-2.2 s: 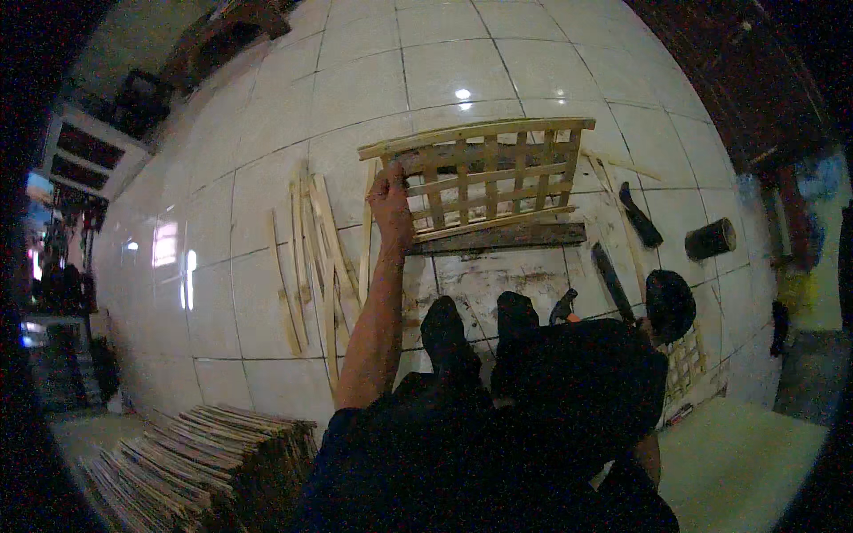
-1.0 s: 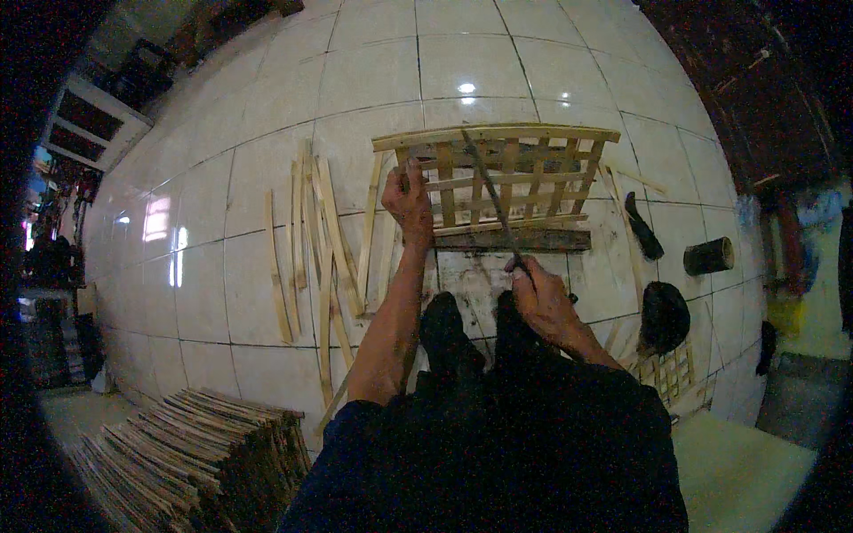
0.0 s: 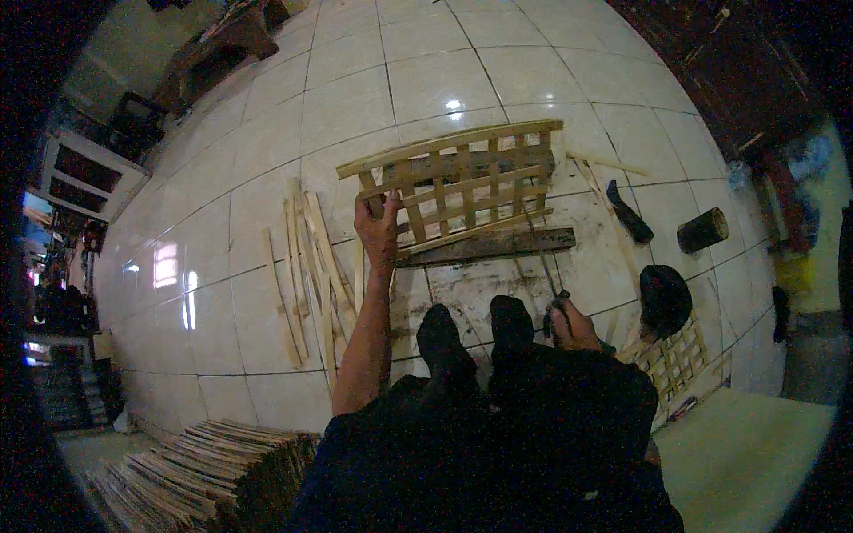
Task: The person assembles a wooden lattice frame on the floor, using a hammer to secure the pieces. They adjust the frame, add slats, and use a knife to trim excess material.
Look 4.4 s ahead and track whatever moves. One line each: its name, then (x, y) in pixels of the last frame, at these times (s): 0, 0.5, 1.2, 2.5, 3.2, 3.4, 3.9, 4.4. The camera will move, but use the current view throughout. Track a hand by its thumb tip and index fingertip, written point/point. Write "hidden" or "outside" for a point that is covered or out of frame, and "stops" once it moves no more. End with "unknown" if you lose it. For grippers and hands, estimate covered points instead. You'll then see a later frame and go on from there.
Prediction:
bamboo lattice panel with edge rails: (456, 184) (445, 188) (457, 184) (421, 186) (428, 184) (423, 184) (440, 206) (421, 172)
machete: (544, 264) (498, 237) (495, 254) (600, 296) (593, 296) (588, 284) stops
left hand: (387, 190)/(384, 193) (383, 211)/(376, 212) (380, 212)/(375, 211) (350, 233)/(342, 228) (354, 229)/(345, 224) (352, 226)/(345, 222) (322, 223)/(314, 218) (408, 223)/(417, 215)
right hand: (556, 309)/(556, 306) (511, 292)/(512, 284) (512, 292)/(517, 284) (594, 330)/(602, 331) (593, 331)/(601, 321) (597, 280)/(606, 266) (529, 196)/(524, 205) (498, 230)/(504, 222)

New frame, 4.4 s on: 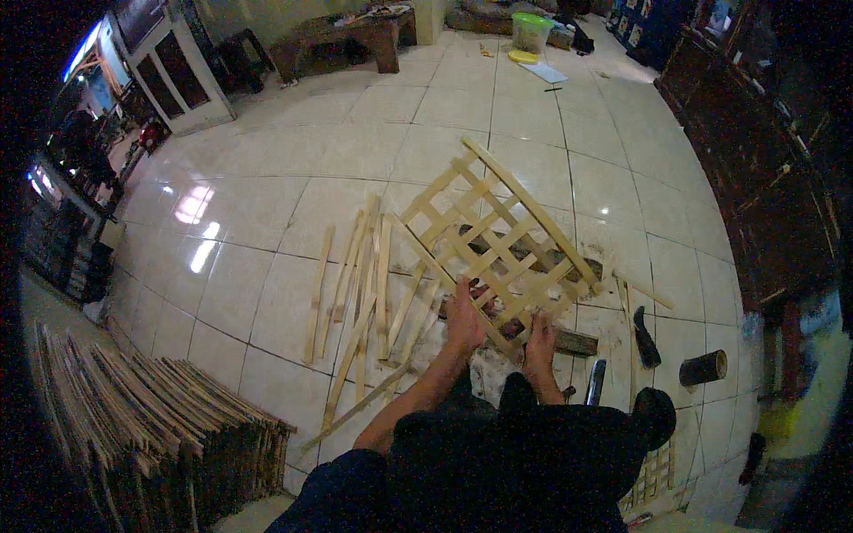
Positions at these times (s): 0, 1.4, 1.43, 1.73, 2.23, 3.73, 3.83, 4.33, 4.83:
bamboo lattice panel with edge rails: (496, 247) (313, 94) (294, 79) hidden hidden hidden hidden hidden hidden
left hand: (471, 285)/(478, 280) (395, 131)/(335, 119) (380, 108)/(316, 98) outside unknown
right hand: (538, 319)/(543, 314) (460, 188)/(464, 167) (450, 173)/(454, 148) (355, 130)/(350, 64) (371, 306)/(352, 279) (394, 313)/(388, 297) (393, 312)/(387, 296) (398, 317)/(390, 301) (446, 283)/(438, 268)

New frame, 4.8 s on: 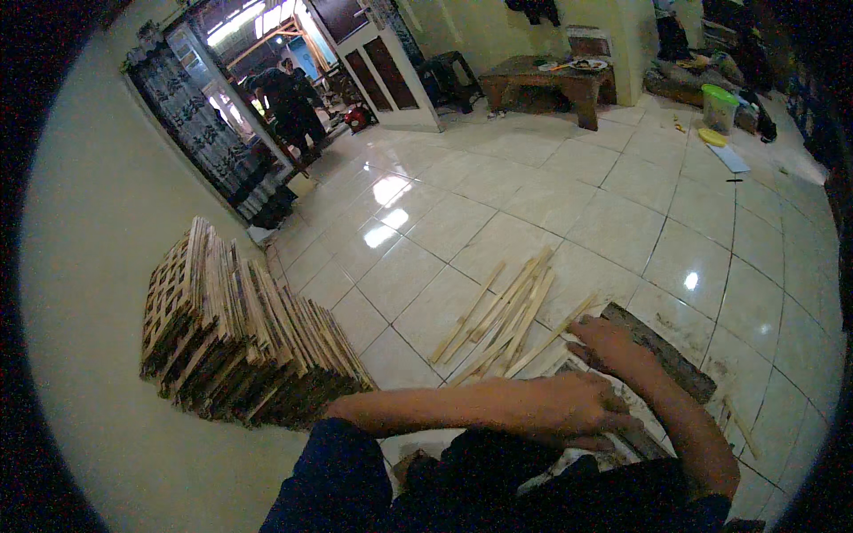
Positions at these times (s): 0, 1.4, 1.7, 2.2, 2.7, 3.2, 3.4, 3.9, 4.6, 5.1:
machete: hidden (652, 496) (652, 496) (652, 496) (652, 496) (652, 496) (652, 496) (652, 496) (652, 496) (644, 513)
single bamboo slat: hidden hidden hidden hidden hidden hidden hidden hidden (509, 322) (558, 290)
bunch of loose bamboo slats: (507, 317) (507, 317) (507, 317) (497, 313) (496, 306) (495, 300) (499, 297) (522, 293) (566, 344) (566, 344)
left hand: (596, 445)/(617, 423) (602, 493)/(642, 476) (558, 376)/(562, 358) (515, 362)/(523, 348) (462, 386)/(461, 374) (468, 341)/(470, 332) (479, 312)/(481, 302) (524, 339)/(522, 303) (487, 328)/(491, 315) (547, 248)/(546, 230)
right hand: (574, 349)/(575, 334) (619, 411)/(635, 391) (602, 447)/(613, 435) (598, 463)/(605, 452) (602, 466)/(610, 456) (600, 463)/(607, 453) (596, 466)/(605, 456) (593, 466)/(602, 456) (581, 461)/(593, 451) (602, 521)/(613, 520)

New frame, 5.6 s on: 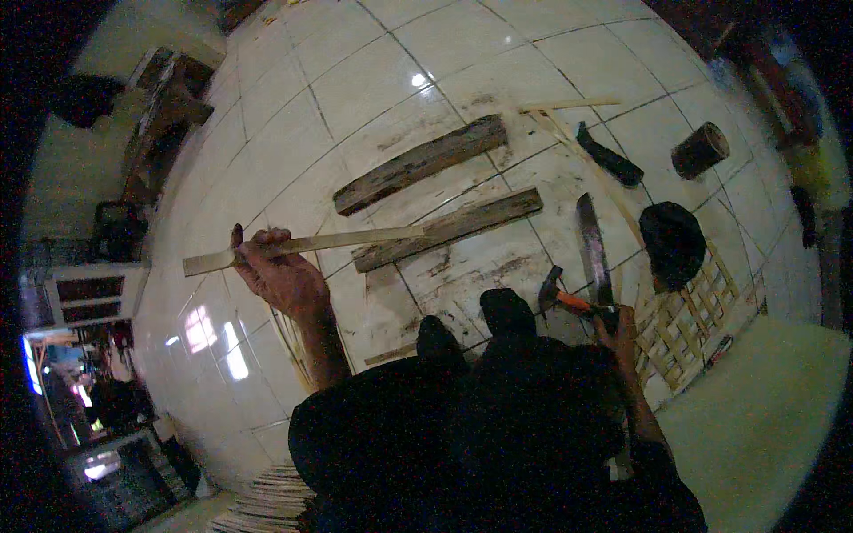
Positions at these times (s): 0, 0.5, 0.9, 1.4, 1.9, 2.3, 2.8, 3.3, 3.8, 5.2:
machete: (596, 260) (458, 251) (342, 277) (377, 272) (352, 276) (418, 256) (458, 240) (459, 246) (471, 251) (382, 253)
single bamboo slat: (307, 244) (295, 273) (322, 278) (328, 283) (329, 276) (325, 275) (285, 247) (284, 261) (296, 244) (325, 263)
left hand: (251, 243)/(248, 225) (224, 291)/(236, 274) (273, 282)/(284, 275) (273, 292)/(284, 282) (278, 284)/(282, 274) (286, 276)/(287, 272) (311, 249)/(291, 240) (302, 243)/(315, 250) (258, 245)/(258, 229) (257, 282)/(288, 273)
right hand: (598, 317)/(612, 302) (493, 305)/(503, 291) (403, 311)/(412, 305) (436, 296)/(452, 290) (415, 310)/(427, 303) (456, 280)/(471, 281) (484, 277)/(492, 277) (493, 286)/(494, 273) (494, 297)/(499, 274) (424, 288)/(437, 279)

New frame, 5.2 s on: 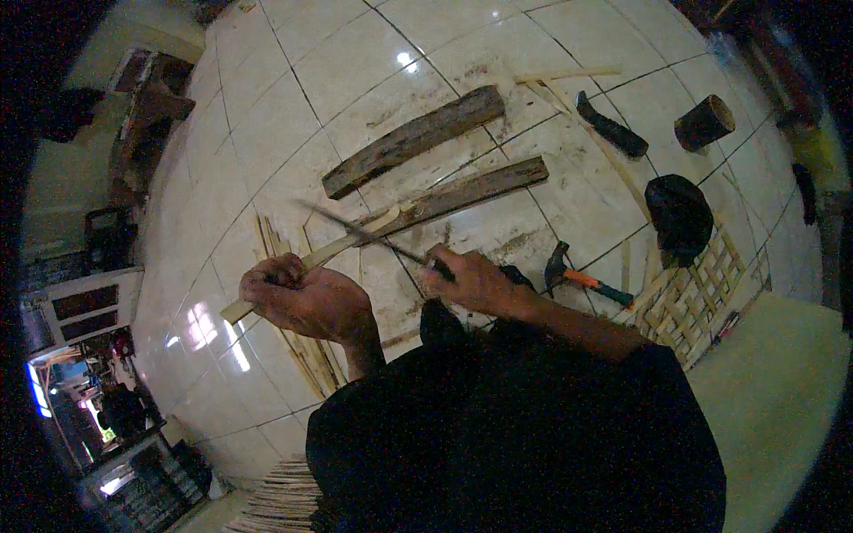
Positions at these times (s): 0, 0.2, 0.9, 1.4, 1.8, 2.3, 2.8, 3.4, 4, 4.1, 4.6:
machete: (376, 241) (379, 241) (344, 248) (404, 214) (401, 213) (408, 216) (392, 232) (399, 228) (393, 236) (432, 217) (414, 218)
single bamboo slat: (315, 260) (314, 261) (324, 258) (320, 249) (341, 248) (329, 247) (335, 250) (332, 253) (324, 257) stops
left hand: (242, 289)/(276, 274) (235, 295)/(270, 274) (247, 299)/(273, 279) (253, 274)/(280, 254) (310, 241)/(325, 236) (304, 237)/(322, 237) (317, 231)/(333, 234) (310, 239)/(325, 243) (302, 245)/(317, 246) stops
right hand: (424, 275)/(436, 264) (434, 267)/(446, 257) (415, 280)/(424, 269) (434, 249)/(444, 237) (438, 258)/(447, 247) (438, 253)/(446, 253) (444, 257)/(455, 251) (451, 249)/(465, 245) (450, 261)/(462, 253) stops

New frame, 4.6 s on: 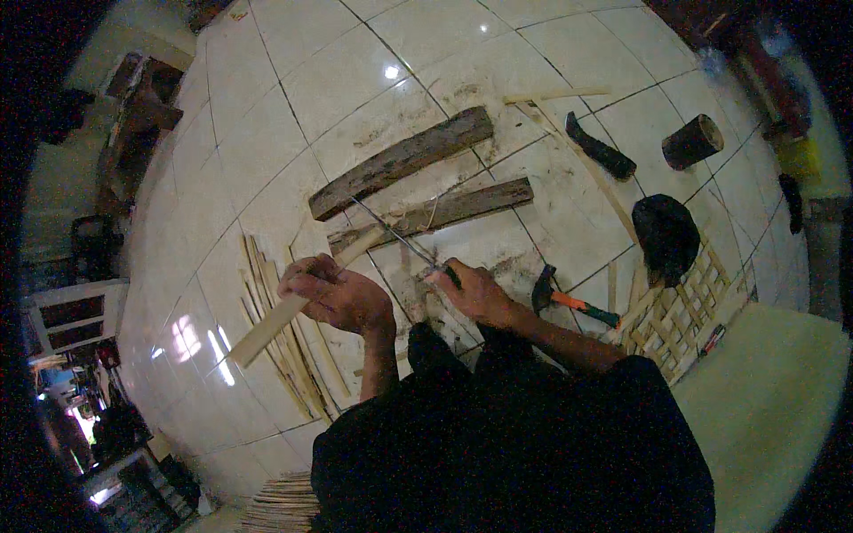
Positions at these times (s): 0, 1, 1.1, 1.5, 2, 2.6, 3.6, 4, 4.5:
machete: (403, 241) (595, 220) (613, 223) (612, 231) stops
single bamboo slat: (313, 284) (321, 309) (346, 262) (354, 252) (371, 328) (286, 257) (286, 298) (281, 330) (255, 340)
woven bamboo lattice panel: (676, 309) (676, 309) (676, 309) (676, 309) (676, 309) (674, 299) (412, 234) (337, 261) (301, 248)
narrow weathered wood block: (435, 215) (435, 215) (435, 215) (435, 215) (462, 275) (438, 298) stops
thick weathered wood block: (399, 160) (399, 160) (399, 160) (399, 160) (399, 160) (399, 159) (383, 206) stops
left hand: (290, 273)/(306, 269) (331, 293)/(324, 277) (357, 268)/(341, 252) (392, 246)/(381, 215) (401, 327)/(380, 294) (346, 230)/(326, 199) (309, 277)/(283, 264) (273, 295)/(279, 299) (242, 306)/(246, 309)
right hand: (441, 281)/(450, 272) (588, 269)/(600, 260) (610, 267)/(626, 254) (525, 240)/(536, 199) (500, 277)/(503, 248) (696, 346)/(698, 346) (425, 152)/(441, 147) (368, 151)/(373, 134) (504, 205)/(498, 193)

